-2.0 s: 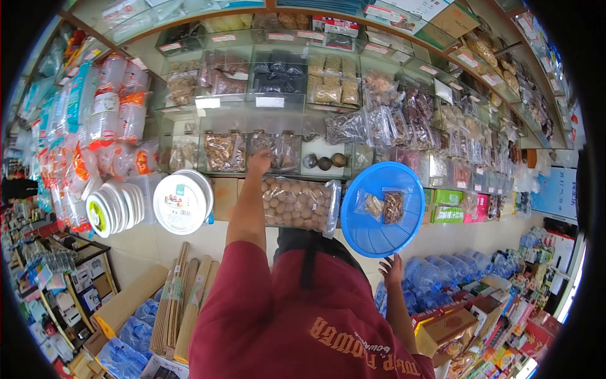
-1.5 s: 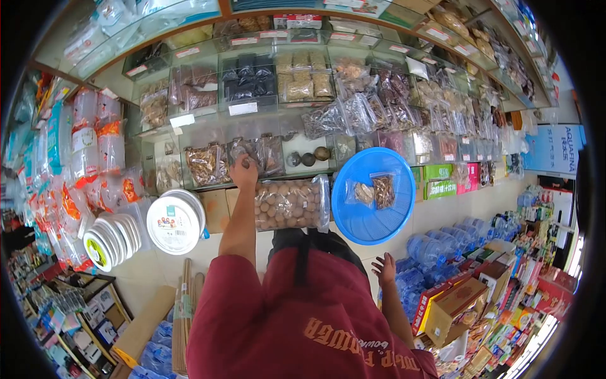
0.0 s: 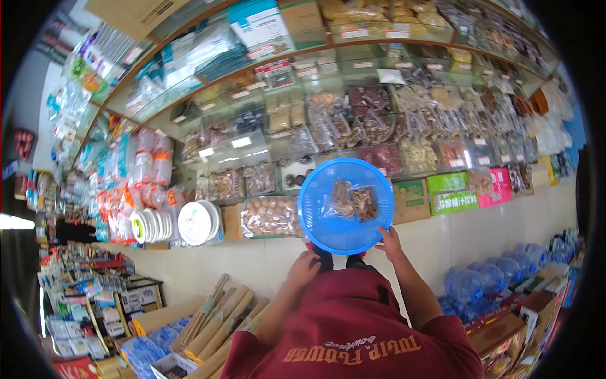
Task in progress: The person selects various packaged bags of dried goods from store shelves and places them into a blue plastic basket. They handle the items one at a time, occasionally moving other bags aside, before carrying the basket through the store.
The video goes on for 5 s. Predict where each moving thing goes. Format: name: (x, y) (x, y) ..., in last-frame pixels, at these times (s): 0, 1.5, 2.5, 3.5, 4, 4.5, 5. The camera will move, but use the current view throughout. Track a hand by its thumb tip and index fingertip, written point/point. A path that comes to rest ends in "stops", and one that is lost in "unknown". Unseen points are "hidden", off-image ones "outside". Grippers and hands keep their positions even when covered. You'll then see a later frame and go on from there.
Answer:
blue plastic basket: (346, 206) (360, 229) (354, 213) (434, 264) (430, 253) (429, 222) (421, 211)
clear bag of brown dried pieces: (342, 194) (361, 218) (352, 200) (438, 254) (432, 241) (427, 207) (412, 201)
round brown dried fruit: hidden (310, 174) (296, 201) (416, 270) (406, 262) (404, 223) (397, 224)
clear bag of reddish-brown sticks: (365, 203) (372, 236) (371, 220) (437, 278) (432, 266) (439, 231) (432, 214)
clear bag of pale dried slices: (343, 208) (354, 232) (349, 215) (427, 258) (420, 246) (419, 218) (409, 213)
left hand: (319, 264)/(318, 257) (302, 181)/(303, 180) (292, 216)/(298, 206) (363, 272)/(362, 268) (337, 244)/(335, 223) (334, 242)/(333, 230) (369, 218)/(364, 210)
right hand: (381, 227)/(380, 226) (370, 270)/(370, 265) (367, 254)/(366, 249) (422, 298)/(423, 297) (419, 288)/(417, 286) (433, 262)/(434, 260) (441, 237)/(439, 239)

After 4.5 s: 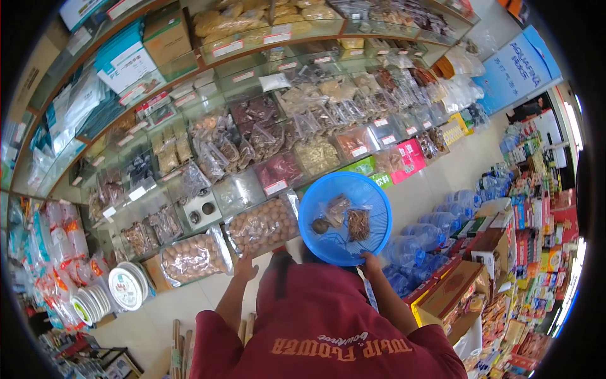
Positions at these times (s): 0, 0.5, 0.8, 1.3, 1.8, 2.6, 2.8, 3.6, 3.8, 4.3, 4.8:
blue plastic basket: (345, 219) (334, 209) (340, 202) (338, 172) (335, 169) (312, 183) (295, 193) (317, 186) (325, 184) stops
clear bag of brown dried pieces: (338, 206) (321, 202) (327, 193) (323, 167) (319, 170) (297, 188) (280, 198) (299, 180) (308, 178) stops
round brown dried fruit: (320, 226) (315, 226) (327, 219) (330, 194) (339, 192) (336, 195) (318, 206) (320, 209) (330, 208) stops
clear bag of green herbs: (225, 194) (225, 194) (225, 194) (225, 194) (225, 194) (225, 194) (225, 194) (225, 194) (225, 194) (224, 194) (233, 226)
clear bag of reddish-brown sticks: (358, 225) (346, 209) (351, 191) (346, 160) (342, 160) (321, 177) (304, 186) (326, 187) (334, 185) stops
clear bag of pale dried slices: (333, 218) (322, 214) (330, 204) (330, 177) (328, 180) (306, 199) (288, 209) (301, 196) (309, 193) stops
left hand: (257, 268)/(252, 255) (282, 237)/(274, 230) (302, 205)/(299, 210) (308, 190)/(297, 187) (313, 199)/(301, 200) (288, 214)/(277, 213) (272, 227)/(262, 228) (233, 207)/(228, 207) (226, 197)/(226, 193) (228, 191)/(227, 191) (234, 235)/(233, 233)
right hand: (362, 255)/(362, 252) (362, 229)/(361, 230) (370, 219)/(367, 218) (369, 175)/(368, 175) (367, 158)/(370, 147) (352, 191)/(348, 189) (338, 201)/(334, 198) (345, 215)/(340, 210) (351, 215)/(347, 208) stops

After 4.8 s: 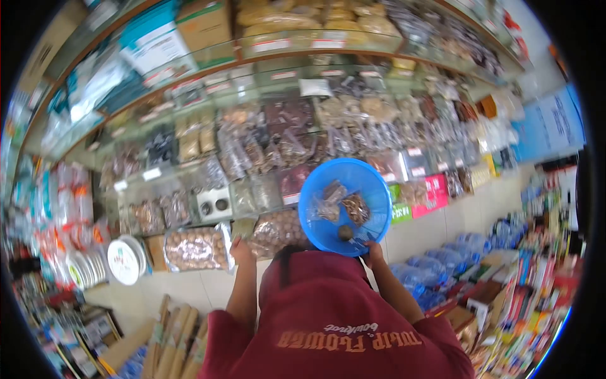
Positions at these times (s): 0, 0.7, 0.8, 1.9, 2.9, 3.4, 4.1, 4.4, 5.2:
blue plastic basket: (345, 207) (344, 211) (343, 214) (394, 242) (425, 276) (456, 223) (436, 186) (433, 194) (417, 202)
clear bag of brown dried pieces: (333, 194) (335, 196) (335, 201) (392, 231) hidden hidden (426, 178) (424, 190) hidden
round brown dried fruit: (346, 232) (346, 236) (345, 240) (382, 264) hidden hidden (443, 195) (438, 199) (425, 211)
clear bag of green herbs: (243, 228) (321, 224) (341, 220) (385, 247) (424, 271) (453, 217) (433, 188) (429, 199) (412, 209)
clear bag of reddish-brown sticks: (356, 208) (356, 213) (360, 218) (403, 248) (425, 285) (462, 228) (444, 179) (440, 191) (426, 197)
left hand: (242, 238)/(242, 235) (293, 236)/(293, 225) (308, 248)/(309, 239) (358, 281)/(356, 276) unknown
right hand: (366, 242)/(364, 234) (359, 247)/(357, 244) (360, 249)/(358, 247) (398, 275)/(396, 274) (412, 301)/(411, 302) (453, 256)/(452, 255) (458, 204)/(456, 198) (456, 209)/(450, 206) (441, 215)/(438, 214)

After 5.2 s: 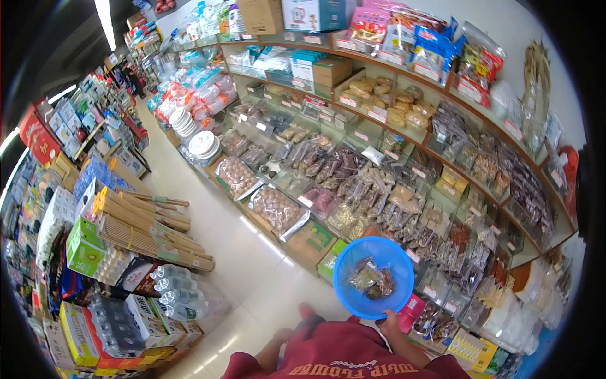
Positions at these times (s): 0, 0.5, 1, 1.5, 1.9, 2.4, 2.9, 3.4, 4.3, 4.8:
blue plastic basket: (373, 278) (340, 259) (299, 235) (310, 213) (318, 211) (317, 212) (317, 214) (314, 215) (314, 209) (308, 213)
round brown dried fruit: (374, 293) (342, 274) (329, 247) (317, 223) (321, 224) (311, 228) (308, 229) (301, 227) (302, 224) (306, 231)
clear bag of green herbs: (364, 278) (329, 262) (292, 238) (305, 213) (313, 211) (312, 211) (312, 213) (310, 213) (307, 213) (305, 212)
small clear bag of dried spice: hidden hidden hidden hidden hidden hidden (303, 131) (310, 140) (300, 180) (292, 218)
clear bag of reddish-brown sticks: (384, 282) (350, 264) (312, 233) (324, 210) (332, 210) (330, 211) (329, 212) (326, 214) (326, 211) (322, 214)
left hand: (294, 335)/(292, 335) (268, 331)/(270, 330) (264, 333)/(266, 333) (236, 270)/(239, 272) (252, 251)/(250, 253) (268, 201)/(269, 205) (305, 140)/(306, 140) (315, 145)/(315, 145) (280, 189)/(290, 186) (250, 208)/(256, 207)
right hand: (383, 311)/(383, 309) (355, 291)/(354, 287) (324, 257)/(325, 255) (331, 237)/(331, 236) (334, 234)/(333, 236) (323, 237)/(322, 238) (316, 235)/(316, 240) (306, 235)/(307, 239) (307, 234)/(308, 237) (302, 241)/(304, 242)

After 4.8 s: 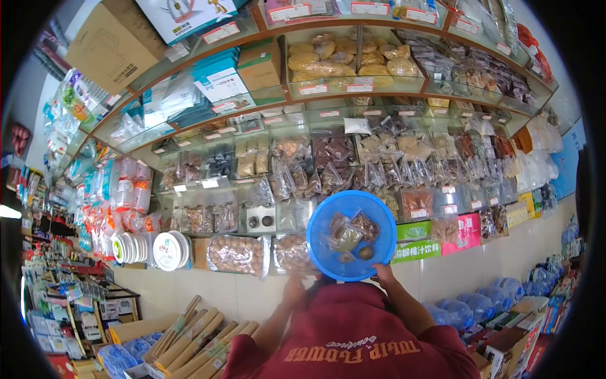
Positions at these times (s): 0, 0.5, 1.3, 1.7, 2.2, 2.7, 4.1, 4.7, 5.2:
blue plastic basket: (351, 236) (347, 238) (302, 262) (246, 274) (239, 271) (234, 268) (242, 241) (233, 244) (227, 244)
round brown dried fruit: (365, 253) (362, 255) (320, 278) (263, 287) (259, 275) (255, 269) (254, 260) (245, 261) (236, 263)
clear bag of green herbs: (347, 238) (343, 241) (298, 267) (239, 279) (233, 280) (228, 275) (233, 242) (223, 243) (218, 241)
small clear bag of dried spice: (346, 256) (344, 260) (301, 286) (276, 288) (248, 289) (243, 284) (237, 263) (226, 262) (218, 260)
clear bag of reddish-brown sticks: (365, 226) (361, 229) (312, 253) (252, 263) (242, 260) (236, 255) (246, 236) (240, 238) (236, 241)
left hand: (301, 284)/(304, 278) (301, 340)/(299, 338) (262, 299)/(266, 297) (232, 301)/(229, 292) (232, 304)/(227, 298) (230, 299)/(228, 295) (192, 267)/(200, 258) (213, 314)/(213, 315) (199, 279)/(202, 280)
right hand: (372, 266)/(372, 264) (370, 268)/(370, 267) (330, 290)/(328, 282) (277, 291)/(277, 285) (269, 277)/(269, 274) (263, 273)/(264, 269) (270, 242)/(278, 239) (255, 262)/(257, 257) (243, 272)/(246, 263)

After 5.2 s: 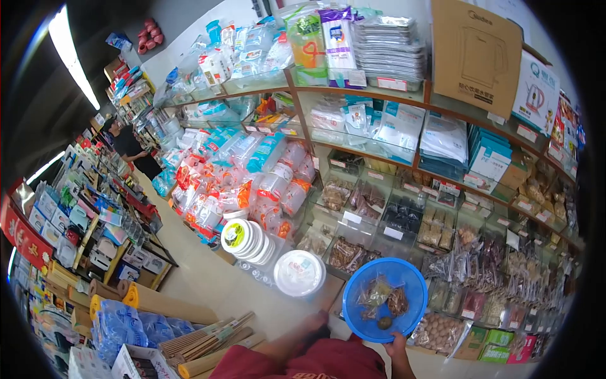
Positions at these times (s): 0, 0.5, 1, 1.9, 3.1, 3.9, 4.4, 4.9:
round brown dried fruit: (384, 322) (378, 321) (363, 319) (392, 321) (398, 318) (387, 315) (387, 320) (386, 323)
small clear bag of dried spice: (369, 313) (365, 308) (356, 303) (378, 313) (378, 316) (368, 312) stops
clear bag of reddish-brown sticks: (398, 301) (393, 302) (381, 301) (401, 300) (400, 295) (394, 293) (394, 298) (396, 301)
left hand: (326, 320)/(323, 322) (307, 312)/(308, 311) (328, 291)/(330, 298) (336, 321)/(335, 323) (350, 304)/(349, 299) (350, 283)/(346, 282) (311, 339)/(306, 342) outside
right hand: (392, 334)/(392, 325) (383, 331)/(381, 321) (368, 334)/(370, 324) (407, 321)/(401, 321) (421, 314)/(424, 310) (407, 322)/(410, 320) (403, 323)/(400, 318) (399, 330)/(392, 325)

